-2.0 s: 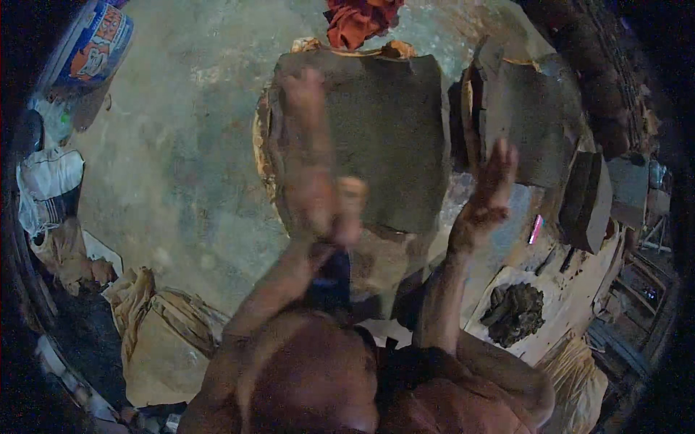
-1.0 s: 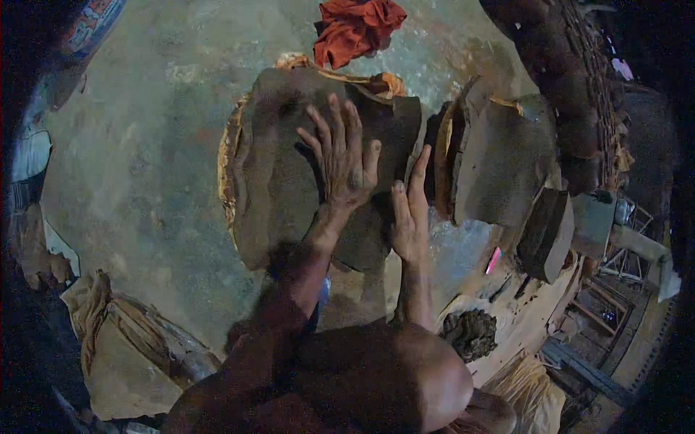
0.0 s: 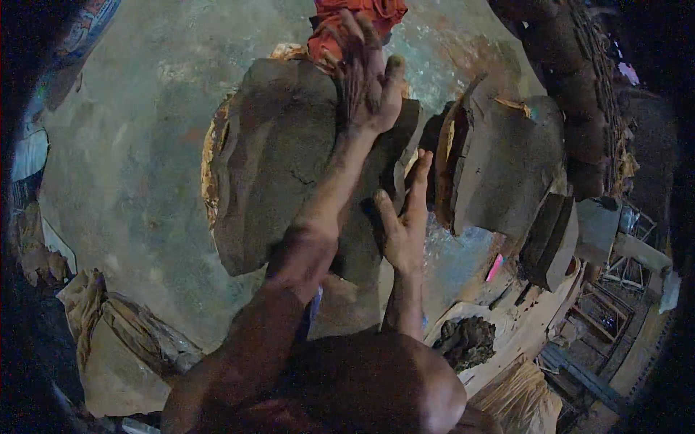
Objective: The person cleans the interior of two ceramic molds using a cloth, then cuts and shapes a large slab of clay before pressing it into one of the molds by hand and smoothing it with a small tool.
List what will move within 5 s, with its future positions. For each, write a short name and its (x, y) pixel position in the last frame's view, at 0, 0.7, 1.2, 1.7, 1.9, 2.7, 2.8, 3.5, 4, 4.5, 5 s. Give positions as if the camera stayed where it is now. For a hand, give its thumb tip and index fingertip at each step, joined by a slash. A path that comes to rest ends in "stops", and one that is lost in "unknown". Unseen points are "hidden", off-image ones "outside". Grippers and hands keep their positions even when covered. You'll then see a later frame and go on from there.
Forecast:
ceramic mold lined with a clay slab: (309, 168) (309, 171) (308, 173) (308, 179) (301, 185) (320, 167) (316, 166) (312, 164) stops
left hand: (388, 59)/(363, 23) (395, 85)/(378, 40) (386, 139)/(359, 91) (376, 208)/(354, 153) (388, 258)/(362, 172) (208, 115)/(222, 109) (213, 116)/(229, 116) (211, 122)/(225, 121) (193, 124)/(212, 118) (206, 122)/(225, 115) (203, 127)/(219, 123)

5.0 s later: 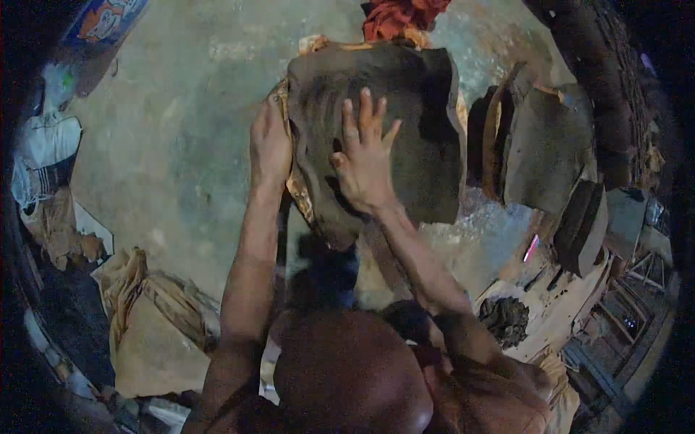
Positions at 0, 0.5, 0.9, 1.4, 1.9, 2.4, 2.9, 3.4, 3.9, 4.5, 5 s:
ceramic mold lined with a clay slab: (374, 139) (379, 145) (383, 144) (391, 144) (379, 134) (385, 132) (386, 132) (374, 136) (365, 140) (347, 144) (307, 121)
left hand: (276, 97)/(286, 97) (278, 118)/(291, 110) (281, 126)/(283, 117) (277, 131)/(281, 120) (333, 66)/(305, 56) (326, 60)/(310, 53) (320, 48)/(316, 49) (330, 51)/(318, 49) (336, 60)/(327, 53) (314, 60)/(294, 58) (286, 42)/(285, 48)
right hand: (327, 164)/(345, 116) (340, 97)/(346, 35) (322, 84)/(324, 42) (320, 40)/(328, 9) (400, 38)/(411, 35) (399, 30)/(404, 32) (392, 27)/(396, 30) (381, 41)/(385, 40) (384, 34)/(386, 36) (381, 29)/(385, 30) (550, 249)/(557, 259)

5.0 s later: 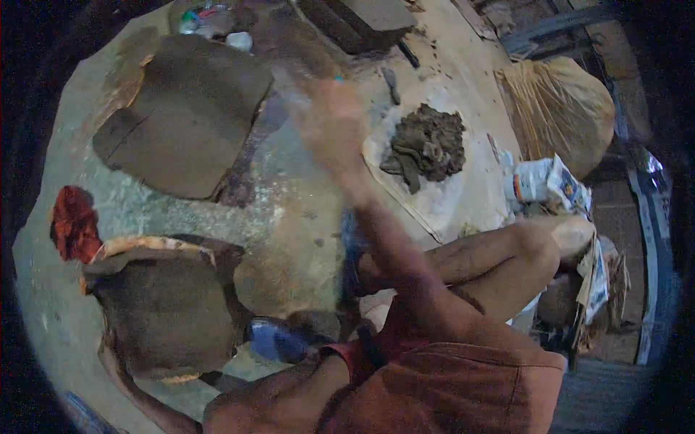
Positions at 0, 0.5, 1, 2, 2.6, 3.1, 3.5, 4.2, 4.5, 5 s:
ceramic mold lined with a clay slab: (168, 309) (153, 326) (160, 315) (156, 313) (156, 313) (156, 313) (156, 313) (156, 313) (156, 313) (163, 305)
small roll of clay: hidden hidden hidden (403, 132) (179, 267) (179, 310) (163, 376) (144, 350) (113, 350) (113, 326)
left hand: (105, 339)/(109, 334) (104, 336)/(107, 331) (105, 335)/(106, 329) (142, 294)/(119, 272) (131, 251)/(140, 184) unknown
right hand: (281, 123)/(309, 102) (417, 146)/(433, 154) (416, 145)/(421, 146) (415, 124)/(425, 137) (149, 281)/(116, 200) (124, 315)/(101, 204) (175, 423)/(90, 327) (123, 384)/(87, 316) (128, 356)/(96, 341) (129, 325)/(110, 335)

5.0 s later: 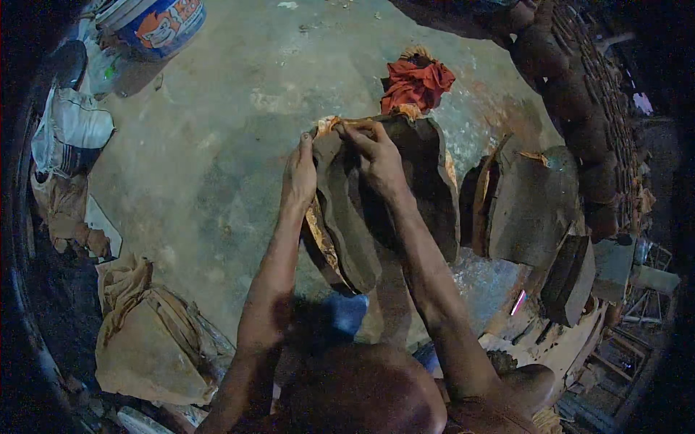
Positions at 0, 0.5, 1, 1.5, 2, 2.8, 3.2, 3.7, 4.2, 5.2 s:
small roll of clay: (356, 132) (371, 127) (369, 127) (375, 127) (374, 128) (380, 125) (386, 124) (379, 127) (375, 124) (372, 128)
left hand: (305, 135)/(317, 135) (306, 134)/(323, 148) (308, 134)/(321, 144) (314, 132)/(326, 143) (316, 133)/(325, 143) (317, 130)/(325, 138) (322, 133)/(327, 139) (320, 132)/(327, 137) (328, 123)/(332, 130) (346, 117)/(332, 100)
right hand: (357, 155)/(346, 126) (368, 147)/(350, 127) (375, 150)/(356, 129) (380, 145)/(376, 125) (388, 144)/(381, 120) (396, 133)/(405, 103) (394, 118)/(427, 104) (399, 117)/(422, 110) (406, 134)/(402, 99) (397, 133)/(403, 141)

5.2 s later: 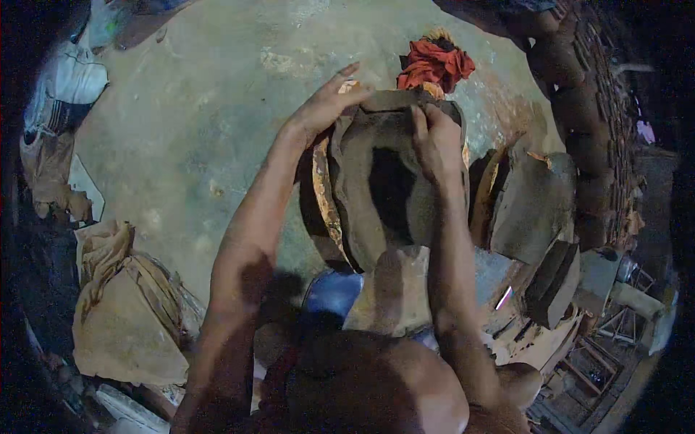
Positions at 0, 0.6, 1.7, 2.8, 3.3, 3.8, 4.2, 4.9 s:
ceramic mold lined with a clay slab: (391, 179) (399, 182) (346, 168) hidden hidden (319, 168) (326, 171) (393, 174)
small blue plastic scraper: hidden hidden hidden (500, 295) (549, 264) hidden hidden (458, 110)
left hand: (370, 84)/(352, 67) (376, 94)/(367, 69) (305, 148)/(268, 120) unknown
right hand: (419, 110)/(422, 120) (377, 117)/(381, 117) (479, 362)/(482, 367) (500, 291)/(501, 296) (556, 264)/(562, 266) (551, 178)/(551, 178) (555, 184)/(558, 187) (486, 147)/(481, 120)

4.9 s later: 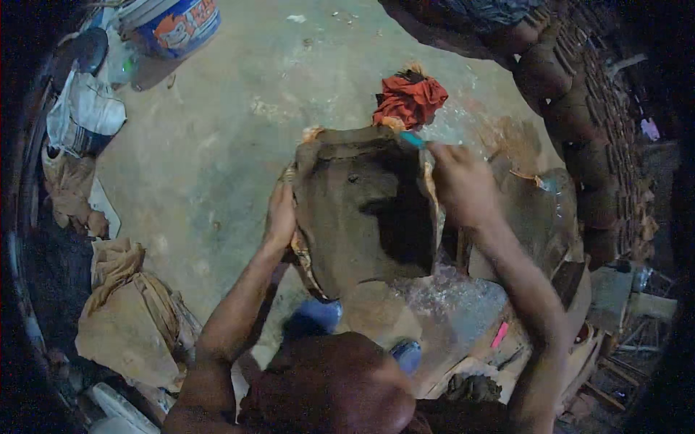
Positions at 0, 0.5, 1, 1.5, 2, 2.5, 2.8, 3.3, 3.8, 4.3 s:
ceramic mold lined with a clay slab: (364, 208) (360, 207) (361, 208) (361, 210) (367, 211) (360, 211) (361, 210) (365, 210) (381, 207) (389, 209)
small blue plastic scraper: (412, 140) (369, 146) (363, 150) (311, 211) (364, 168) (345, 278) (352, 157) (346, 269) (372, 177) (379, 229)
left hand: (283, 180)/(292, 176) (294, 182)/(297, 171) (294, 181)/(302, 175) (289, 178)/(302, 175) (291, 171)/(296, 165) (290, 177)/(301, 174) (290, 175)/(301, 169) (292, 176)/(303, 173) (327, 149)/(329, 150) (354, 141)/(344, 142)
right hand: (444, 172)/(435, 146) (379, 172)/(376, 143) (363, 169)/(367, 152) (330, 224)/(319, 206) (369, 196)/(367, 172) (366, 283)/(359, 269) (363, 188)/(359, 163) (362, 274)/(354, 262) (386, 190)/(381, 173) (396, 246)/(389, 231)

